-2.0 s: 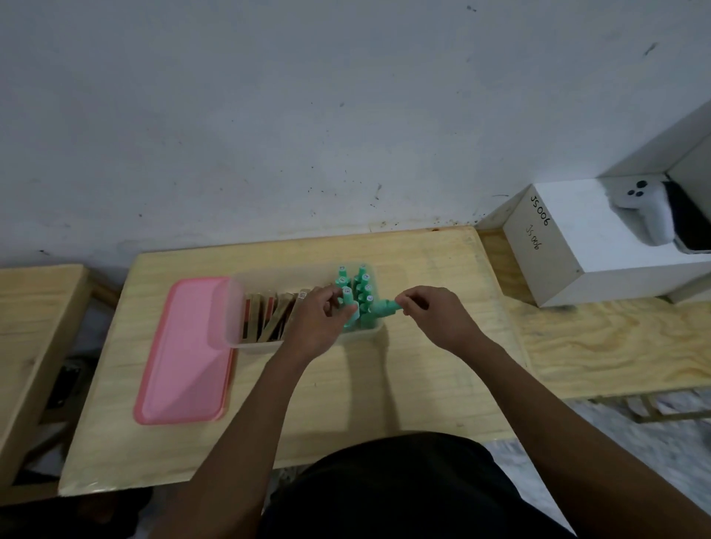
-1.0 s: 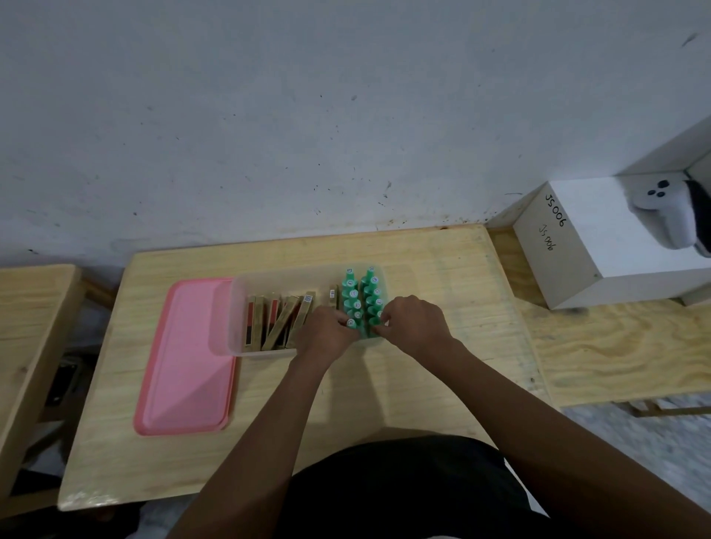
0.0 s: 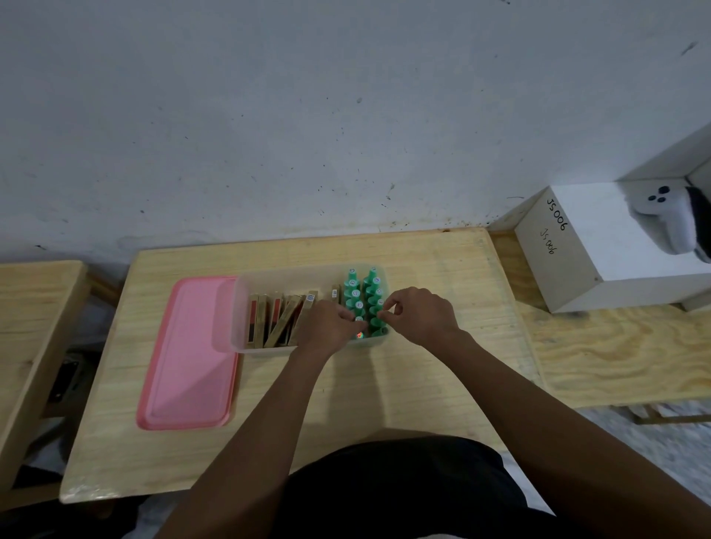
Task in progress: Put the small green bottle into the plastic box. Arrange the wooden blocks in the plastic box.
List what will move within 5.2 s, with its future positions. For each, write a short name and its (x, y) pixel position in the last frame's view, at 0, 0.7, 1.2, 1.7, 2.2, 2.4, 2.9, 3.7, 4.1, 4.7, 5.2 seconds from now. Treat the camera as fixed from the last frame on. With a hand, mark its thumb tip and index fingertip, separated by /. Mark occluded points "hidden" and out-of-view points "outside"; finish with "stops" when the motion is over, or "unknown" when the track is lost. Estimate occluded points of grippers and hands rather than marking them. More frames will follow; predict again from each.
left hand: (368, 322)/(358, 324) (368, 305)/(353, 311) (363, 303)/(353, 307) (361, 304)/(353, 307) (363, 306)/(355, 313) (362, 313)/(353, 326) (242, 320)/(222, 310) (235, 320)/(248, 335) (235, 319)/(247, 330) (237, 322)/(248, 336) (238, 322)/(248, 336)
right hand: (379, 309)/(385, 308) (383, 300)/(388, 298) (379, 301)/(383, 301) (379, 300)/(382, 300) (380, 301)/(384, 297) (381, 308)/(383, 302) (320, 316)/(317, 318) (260, 307)/(274, 305) (259, 306)/(268, 301) (262, 302)/(261, 299) (256, 305)/(256, 304)

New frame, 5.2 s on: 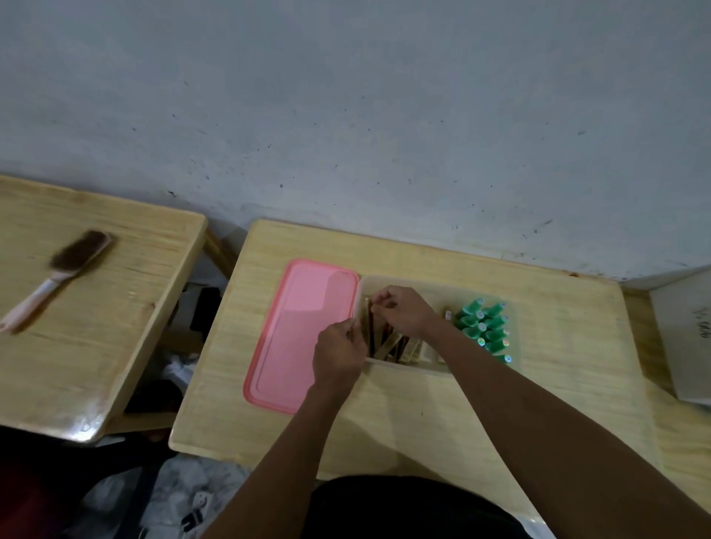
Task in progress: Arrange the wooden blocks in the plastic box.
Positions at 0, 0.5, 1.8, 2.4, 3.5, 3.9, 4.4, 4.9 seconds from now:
wooden block with red and black side: hidden hidden hidden (391, 327) (374, 326) stops
left hand: (358, 325)/(364, 341) (356, 324)/(364, 337) (355, 322)/(354, 313) (356, 325)/(356, 315) (358, 326)/(362, 320) (356, 326)/(359, 320) (356, 326)/(357, 316) (357, 326)/(361, 325)
right hand: (372, 309)/(372, 307) (366, 325)/(370, 326) (380, 311)/(373, 310) (389, 326)/(402, 320) (374, 322)/(372, 333) (392, 325)/(391, 327) (388, 318)/(396, 318) (375, 307)/(380, 333)

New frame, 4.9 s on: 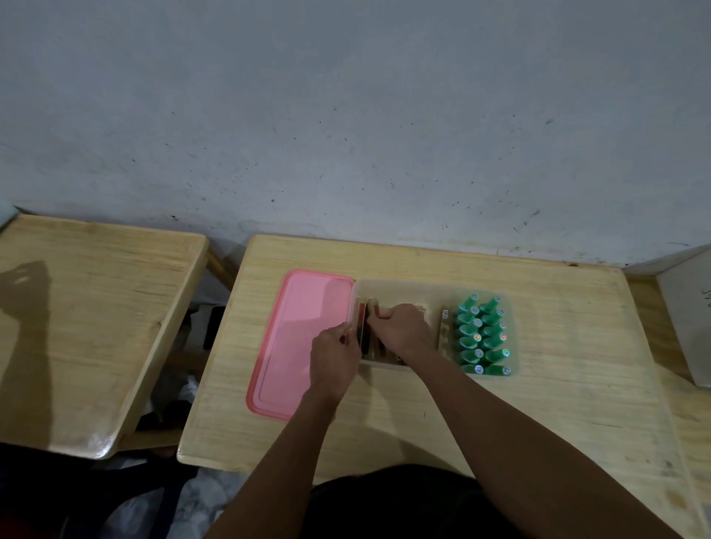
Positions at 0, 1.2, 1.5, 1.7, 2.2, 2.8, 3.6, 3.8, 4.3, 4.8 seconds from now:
wooden block with red and black side: hidden (395, 324) (394, 324) (391, 324) (397, 325) (404, 325) (412, 325) (415, 328) (408, 330) (391, 334)
right hand: (368, 310)/(376, 336) (398, 332)/(399, 332) (396, 333)/(395, 328) (403, 326)/(397, 325) (378, 318)/(379, 329) (404, 329)/(400, 327) (415, 317)/(405, 330) (422, 319)/(409, 341) (418, 326)/(415, 318) (392, 324)/(404, 295)

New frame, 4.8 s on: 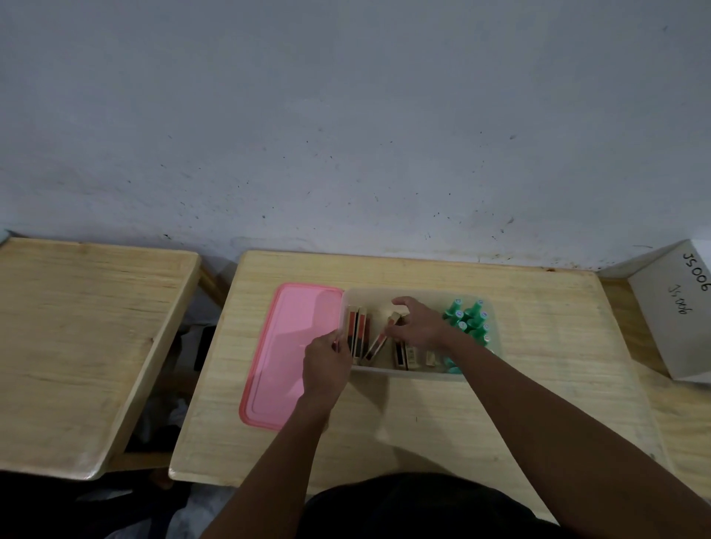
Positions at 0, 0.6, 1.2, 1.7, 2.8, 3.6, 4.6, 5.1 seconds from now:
wooden block with red and black side: (400, 350) hidden hidden (397, 341) (408, 339) (398, 321) (374, 336) (374, 337)
right hand: (381, 330)/(392, 302) (363, 330)/(370, 324) (368, 326)/(371, 321) (405, 339)/(400, 345) (409, 324)/(407, 319) (408, 320)/(394, 325) (372, 329)/(375, 334) (373, 331)/(375, 334)

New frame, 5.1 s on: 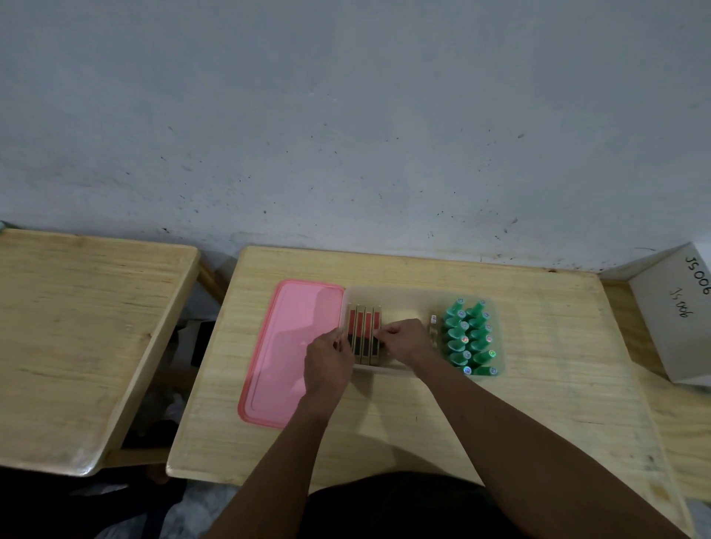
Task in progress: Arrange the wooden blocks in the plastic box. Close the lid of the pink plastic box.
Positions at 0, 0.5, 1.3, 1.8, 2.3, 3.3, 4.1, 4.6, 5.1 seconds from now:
wooden block with red and black side: (433, 329) (433, 329) (426, 325) (407, 332) (406, 323) (386, 338) stops
left hand: (344, 335)/(346, 328) (344, 336)/(343, 325) (344, 335)/(349, 338) (345, 335)/(352, 340) (344, 335)/(350, 331) (344, 334)/(344, 327) (343, 335)/(345, 330) (319, 330)/(328, 349) (278, 383)/(248, 368)
right hand: (374, 330)/(375, 333) (376, 329)/(378, 331) (415, 348)/(424, 319) (406, 313)/(405, 342) (402, 315)/(396, 325) (387, 339)/(386, 350) (389, 340)/(388, 343) (373, 367)/(376, 366) (372, 373)/(374, 366)

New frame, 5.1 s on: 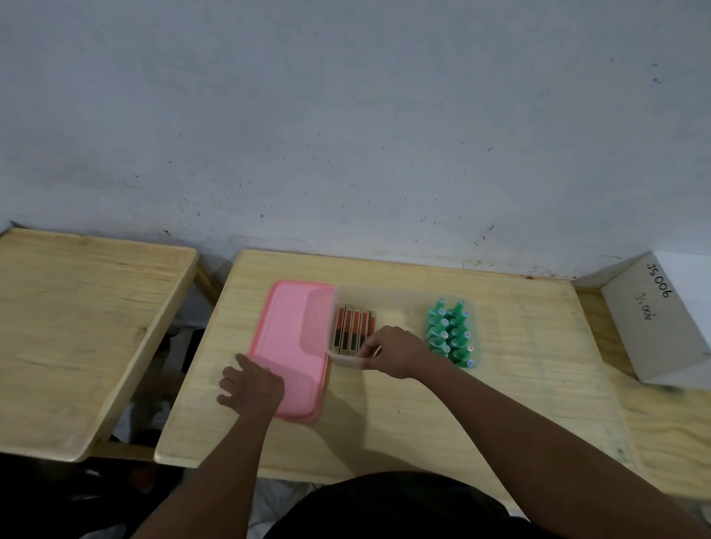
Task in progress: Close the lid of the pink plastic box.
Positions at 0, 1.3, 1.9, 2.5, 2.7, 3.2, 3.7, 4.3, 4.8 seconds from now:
pink plastic lid: (291, 350) (366, 293) (374, 298) (406, 316) (410, 324) (402, 326) (400, 328) (400, 329) (403, 322)
clear plastic box: (402, 330) (402, 354) (402, 354) (402, 354) (402, 354) (402, 354) (402, 354) (402, 354) (407, 338)
left hand: (267, 377)/(239, 362) (323, 318)/(280, 293) (332, 268)/(339, 266) (336, 279)/(327, 281) (342, 315)/(332, 322) (338, 320)/(335, 326) (355, 321)/(349, 293) (373, 320)/(360, 290) (338, 300)/(340, 317)
right hand: (356, 364)/(359, 359) (436, 295)/(431, 280) (438, 250)/(445, 243) (480, 278)/(469, 287) (486, 303)/(476, 323) (476, 308)/(465, 325) (447, 306)/(448, 290) (445, 307)/(451, 291) (463, 305)/(456, 308)

